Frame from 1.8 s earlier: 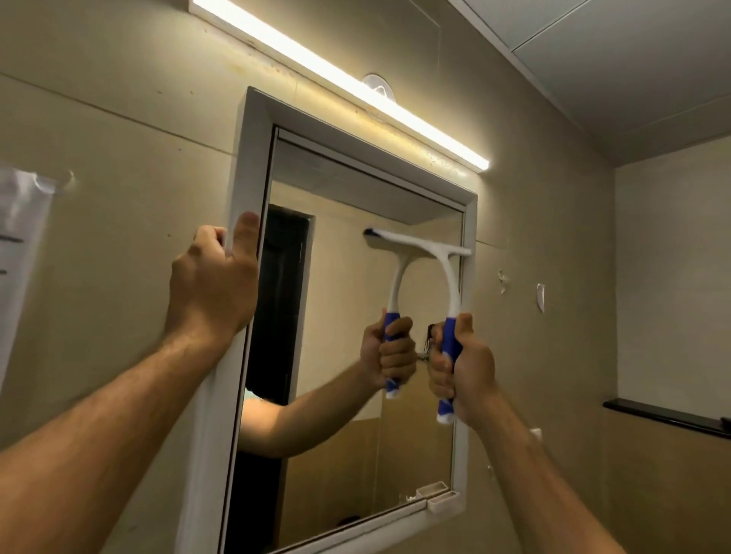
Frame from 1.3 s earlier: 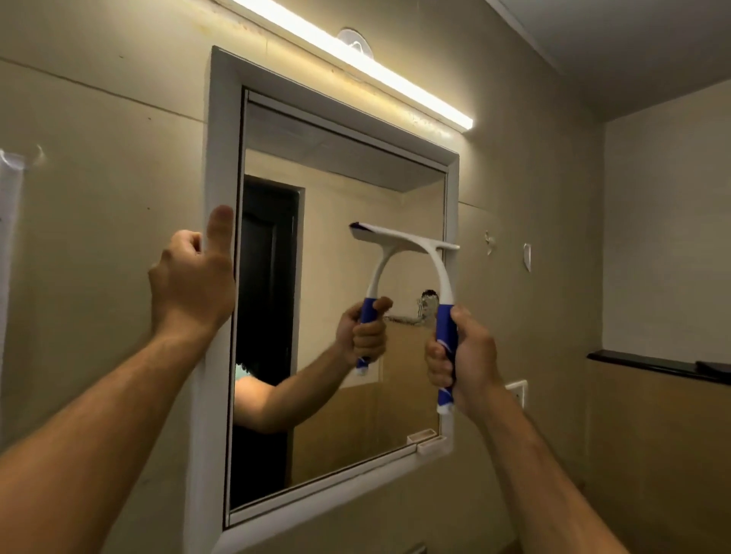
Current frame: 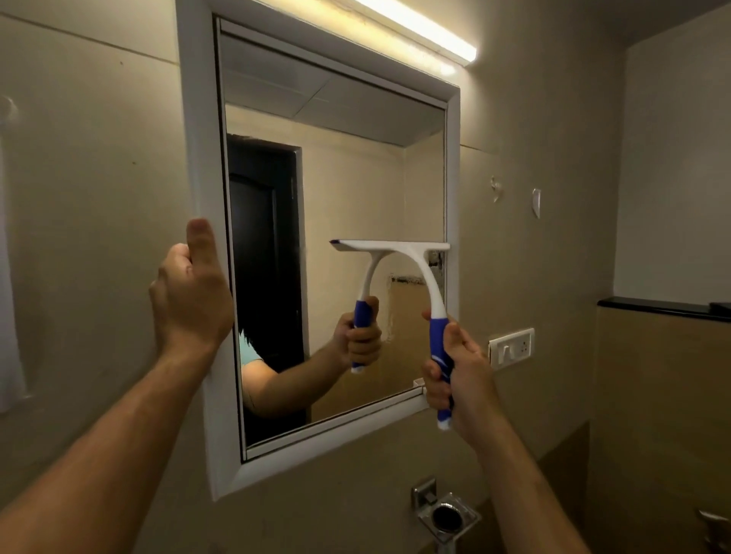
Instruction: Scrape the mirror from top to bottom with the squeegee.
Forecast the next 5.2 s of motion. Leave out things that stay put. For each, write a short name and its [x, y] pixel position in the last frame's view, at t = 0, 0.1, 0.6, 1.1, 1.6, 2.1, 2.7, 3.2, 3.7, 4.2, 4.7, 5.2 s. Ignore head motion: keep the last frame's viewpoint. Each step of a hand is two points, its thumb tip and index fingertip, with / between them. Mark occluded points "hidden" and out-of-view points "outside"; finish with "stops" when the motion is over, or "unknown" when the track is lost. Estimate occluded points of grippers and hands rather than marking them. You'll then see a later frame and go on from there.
white squeegee with blue handle: [437, 311] [440, 337] [443, 319] [451, 321] [449, 329] [454, 368] [453, 391] [454, 422] [449, 401] [442, 369] [426, 368] [373, 419]
left hand: [189, 222]/[213, 274] [190, 222]/[215, 272] [187, 225]/[216, 264] [188, 224]/[210, 268] [188, 226]/[209, 263] [189, 225]/[213, 262] [191, 232]/[213, 269] [189, 232]/[211, 268] [191, 237]/[212, 271] [186, 232]/[208, 265] [186, 235]/[210, 265] [174, 237]/[210, 256]
right hand: [451, 322]/[423, 315] [454, 348]/[422, 342] [456, 327]/[424, 334] [464, 326]/[436, 350] [461, 336]/[435, 360] [467, 371]/[440, 400] [466, 397]/[441, 423] [468, 428]/[445, 458] [461, 408]/[434, 436] [458, 367]/[430, 405] [439, 376]/[406, 406] [382, 438]/[356, 458]

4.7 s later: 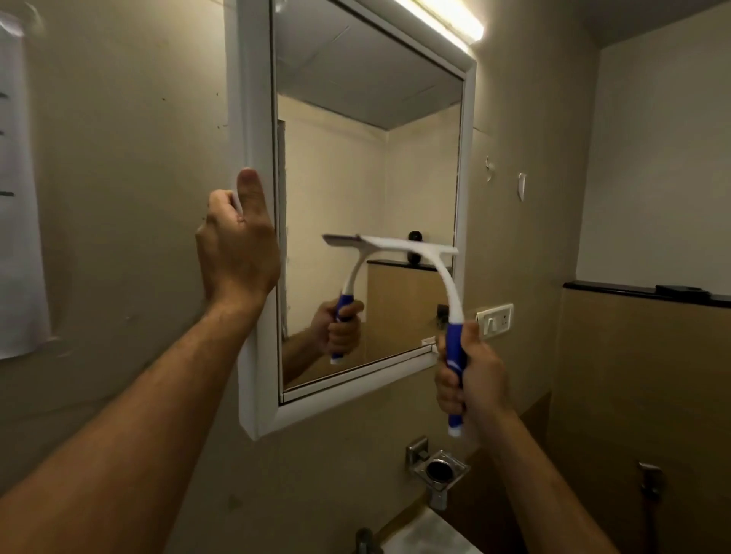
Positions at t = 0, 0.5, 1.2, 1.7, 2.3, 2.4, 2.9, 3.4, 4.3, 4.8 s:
white squeegee with blue handle: [456, 315] [408, 361] [399, 364] [396, 401] [395, 397] [392, 411] [392, 381] [397, 401] [392, 368] [402, 230]
left hand: [240, 172]/[251, 209] [228, 173]/[253, 199] [231, 175]/[256, 208] [231, 174]/[259, 197] [233, 177]/[258, 199] [232, 178]/[258, 200] [231, 176]/[256, 178] [227, 179]/[233, 184] [234, 175]/[264, 197] [216, 149]/[227, 197]
right hand: [469, 321]/[435, 351] [420, 375]/[390, 398] [408, 387]/[385, 365] [406, 421]/[381, 402] [404, 417]/[380, 403] [401, 432]/[376, 429] [403, 397]/[373, 416] [406, 411]/[376, 432] [398, 374]/[375, 393] [410, 229]/[381, 255]

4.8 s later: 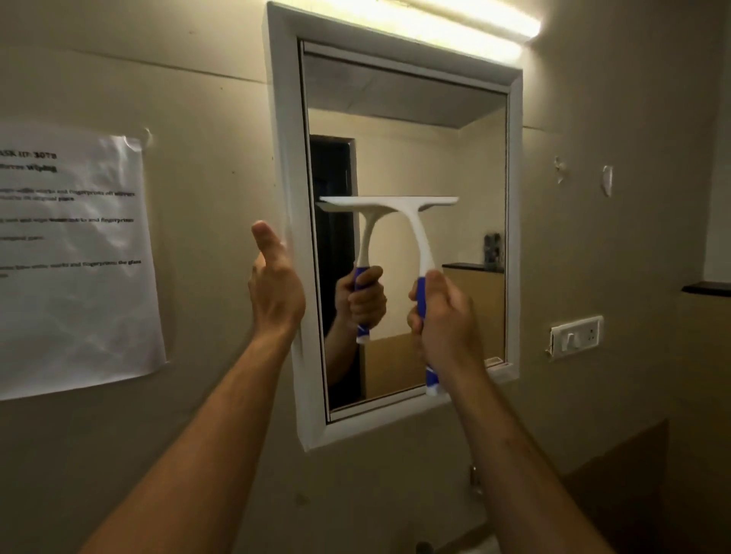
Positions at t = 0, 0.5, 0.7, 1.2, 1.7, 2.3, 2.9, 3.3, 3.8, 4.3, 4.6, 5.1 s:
white squeegee with blue handle: [426, 270] [416, 162] [409, 153] [411, 159] [489, 164] [513, 167] [504, 188] [513, 218] [504, 284] [503, 328] [506, 297] [504, 346]
left hand: [259, 223]/[280, 246] [262, 93]/[270, 121] [264, 92]/[294, 153] [266, 97]/[296, 155] [257, 98]/[293, 160] [427, 196]/[439, 211] [439, 203]/[442, 223] [437, 226]/[440, 244] [319, 181]/[323, 223] [280, 202]/[289, 225] [276, 201]/[293, 228] [273, 202]/[291, 234]
right hand: [432, 269]/[407, 293] [423, 159]/[398, 190] [418, 148]/[391, 179] [419, 154]/[393, 183] [500, 154]/[474, 183] [522, 156]/[497, 190] [515, 176]/[490, 213] [521, 211]/[497, 247] [512, 282]/[489, 310] [509, 330]/[486, 350] [515, 295]/[492, 319] [512, 346]/[488, 364]

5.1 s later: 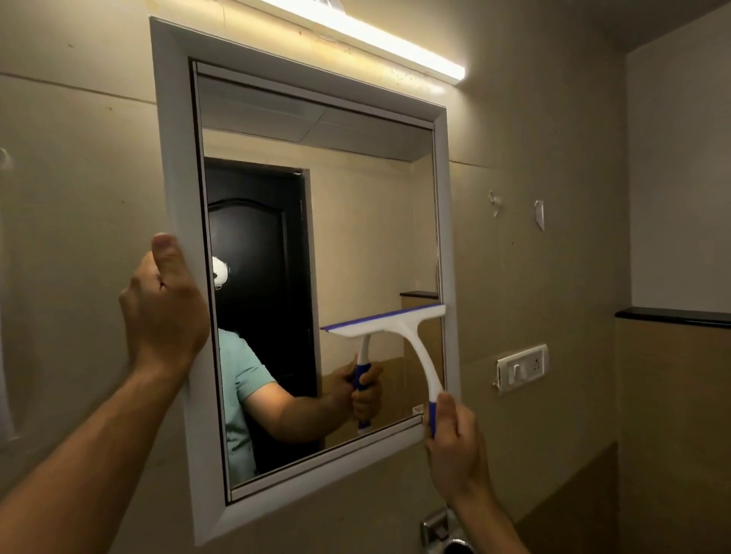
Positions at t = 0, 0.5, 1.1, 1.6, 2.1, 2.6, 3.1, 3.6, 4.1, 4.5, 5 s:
white squeegee with blue handle: [435, 393] [434, 430] [435, 461] [435, 445] [383, 430] [333, 416] [334, 420] [343, 490] [340, 486] [348, 521] [365, 525]
left hand: [150, 236]/[185, 273] [152, 246]/[196, 291] [158, 278]/[191, 326] [156, 321]/[179, 317] [158, 321]/[186, 313] [162, 321]/[195, 343] [161, 322]/[187, 344] [163, 322]/[189, 345] [164, 323]/[183, 346] [164, 324]/[183, 345] [154, 313]/[200, 309]
right hand: [441, 394]/[420, 413] [443, 433]/[420, 451] [440, 463]/[421, 484] [442, 446]/[422, 469] [388, 436]/[366, 457] [336, 428]/[312, 451] [336, 428]/[313, 441] [348, 498]/[330, 523] [340, 503]/[327, 517] [349, 535]/outside [370, 528]/outside

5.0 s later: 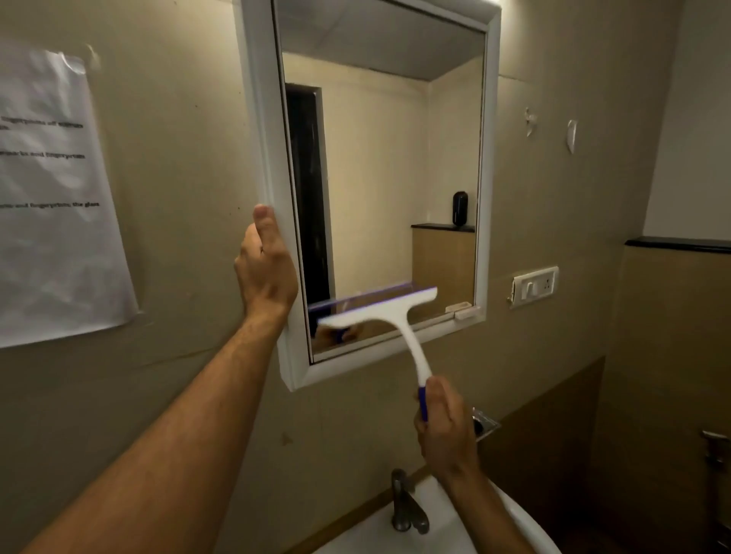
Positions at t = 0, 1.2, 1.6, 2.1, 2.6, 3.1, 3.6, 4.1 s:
white squeegee with blue handle: [424, 375] [398, 71] [441, 140] [467, 197] [470, 195] [475, 219] [480, 256] [483, 311]
left hand: [255, 208]/[280, 210] [244, 66]/[255, 95] [241, 68]/[253, 98] unknown
right hand: [430, 374]/[413, 399] [400, 85]/[377, 90] [449, 140]/[425, 161] [475, 194]/[449, 218] [479, 194]/[452, 217] [484, 218]/[460, 243] [488, 258]/[463, 283] [489, 311]/[468, 334]

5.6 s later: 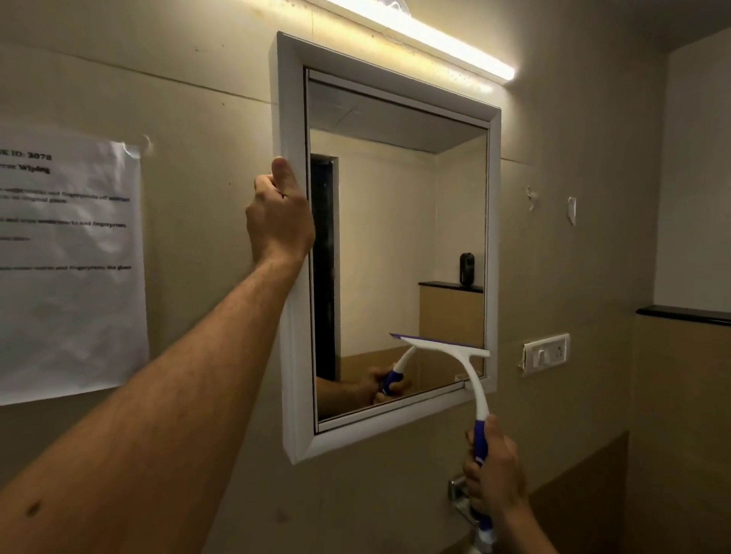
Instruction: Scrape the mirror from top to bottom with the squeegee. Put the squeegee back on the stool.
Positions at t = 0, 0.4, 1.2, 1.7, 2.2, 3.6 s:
white squeegee with blue handle: [482, 415] [443, 400] [411, 497] outside outside outside
left hand: [273, 159]/[286, 186] [276, 160]/[286, 183] [241, 327]/[242, 310] outside outside outside
right hand: [489, 413]/[464, 443] [453, 404]/[427, 436] [415, 495]/[394, 517] outside outside outside

